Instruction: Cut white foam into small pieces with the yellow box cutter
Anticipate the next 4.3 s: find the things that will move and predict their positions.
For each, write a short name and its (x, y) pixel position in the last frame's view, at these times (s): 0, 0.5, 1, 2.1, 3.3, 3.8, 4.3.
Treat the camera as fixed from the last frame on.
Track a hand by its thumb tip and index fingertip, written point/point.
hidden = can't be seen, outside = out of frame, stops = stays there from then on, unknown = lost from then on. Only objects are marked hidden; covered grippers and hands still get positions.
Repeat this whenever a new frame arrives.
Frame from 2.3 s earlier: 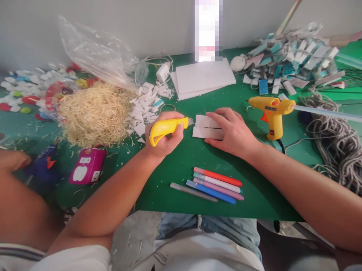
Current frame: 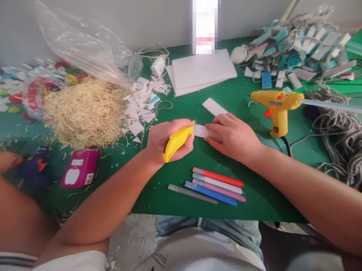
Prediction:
yellow box cutter: (179, 139) (197, 156) (197, 157) (181, 143) (184, 148) (184, 152) (183, 147)
left hand: (190, 133)/(192, 125) (200, 146)/(198, 148) (198, 145)/(201, 146) (189, 134)/(193, 132) (191, 138)/(197, 135) (191, 141)/(198, 138) (192, 137)/(197, 133)

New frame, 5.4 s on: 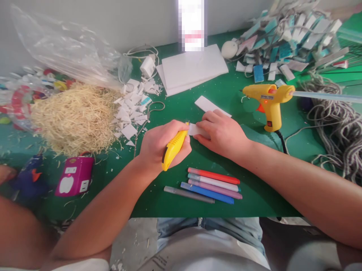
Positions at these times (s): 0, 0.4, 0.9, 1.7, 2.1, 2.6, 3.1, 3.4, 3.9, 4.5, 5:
yellow box cutter: (175, 146) (171, 135) (175, 146) (171, 155) (169, 157) (148, 143) (157, 133) (161, 134) (164, 134) (152, 138) (168, 141)
left hand: (183, 135)/(188, 132) (184, 126)/(186, 123) (187, 130)/(192, 128) (183, 136)/(191, 135) (182, 138)/(189, 136) (175, 123)/(171, 114) (177, 122)/(172, 113) (181, 126)/(176, 117) (185, 133)/(176, 110) (170, 129)/(171, 111) (176, 138)/(179, 126)
right hand: (196, 134)/(199, 131) (195, 134)/(199, 130) (196, 133)/(198, 131) (196, 134)/(199, 131) (196, 134)/(198, 132) (198, 132)/(196, 128) (197, 132)/(189, 120) (197, 135)/(187, 120) (199, 132)/(189, 116) (197, 132)/(191, 123) (199, 133)/(196, 129)

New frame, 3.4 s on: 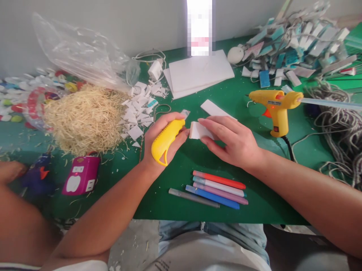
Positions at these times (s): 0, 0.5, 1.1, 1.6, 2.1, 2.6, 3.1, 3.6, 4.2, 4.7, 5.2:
yellow box cutter: (169, 137) (172, 137) (161, 141) (175, 143) (181, 150) (183, 147) (182, 146) (180, 153) (176, 153) (171, 152) (168, 155)
left hand: (188, 129)/(183, 120) (192, 136)/(184, 114) (178, 133)/(180, 115) (183, 141)/(186, 130) (186, 144)/(195, 136) (198, 135)/(198, 129) (196, 132)/(202, 129) (194, 137)/(199, 136) (191, 138)/(196, 137) (189, 137)/(194, 136) (189, 137)/(193, 135)
right hand: (204, 138)/(195, 123) (206, 135)/(197, 120) (203, 136)/(197, 127) (205, 137)/(202, 133) stops

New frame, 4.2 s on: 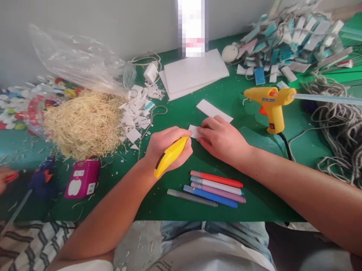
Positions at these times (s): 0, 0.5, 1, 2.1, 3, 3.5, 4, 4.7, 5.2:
yellow box cutter: (171, 154) (166, 154) (164, 156) (177, 148) (168, 153) (169, 153) (163, 153) (174, 146) (174, 146)
left hand: (186, 138)/(191, 137) (184, 138)/(189, 137) (184, 138)/(188, 136) (192, 134)/(194, 129) (185, 136)/(189, 135) (187, 137)/(190, 136) (183, 135)/(186, 132) (193, 135)/(192, 127) (192, 134)/(193, 127)

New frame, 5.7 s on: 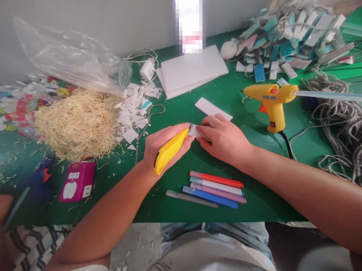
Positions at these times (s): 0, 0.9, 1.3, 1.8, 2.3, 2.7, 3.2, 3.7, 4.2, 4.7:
yellow box cutter: (171, 148) (171, 154) (165, 151) (158, 139) (162, 134) (161, 133) (157, 131) (159, 133) (159, 135) (157, 145)
left hand: (191, 135)/(193, 127) (187, 136)/(192, 134) (186, 134)/(188, 130) (176, 126)/(172, 108) (187, 127)/(179, 112) (186, 127)/(179, 112) (185, 131)/(179, 113) (184, 129)/(180, 113) (180, 124)/(174, 109) (181, 130)/(179, 122)
right hand: (199, 136)/(196, 134) (199, 135)/(196, 136) (200, 134)/(196, 131) (202, 131)/(193, 119) (197, 138)/(187, 119) (199, 137)/(186, 118) (198, 139)/(185, 119) (199, 138)/(184, 122) (203, 135)/(190, 115) (202, 136)/(191, 114)

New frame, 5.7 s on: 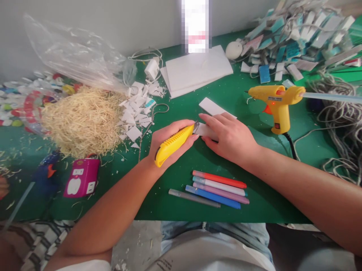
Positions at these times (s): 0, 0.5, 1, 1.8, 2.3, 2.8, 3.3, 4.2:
yellow box cutter: (175, 143) (179, 143) (180, 143) (178, 139) (179, 141) (180, 145) (173, 147) (167, 155)
left hand: (196, 135)/(195, 124) (198, 135)/(198, 124) (196, 130)/(198, 127) (196, 128)/(195, 121) (197, 129)/(196, 122) (196, 130)/(199, 128) (192, 133)/(194, 129) (188, 135)/(190, 131)
right hand: (205, 135)/(198, 117) (205, 135)/(199, 117) (204, 133)/(205, 133) stops

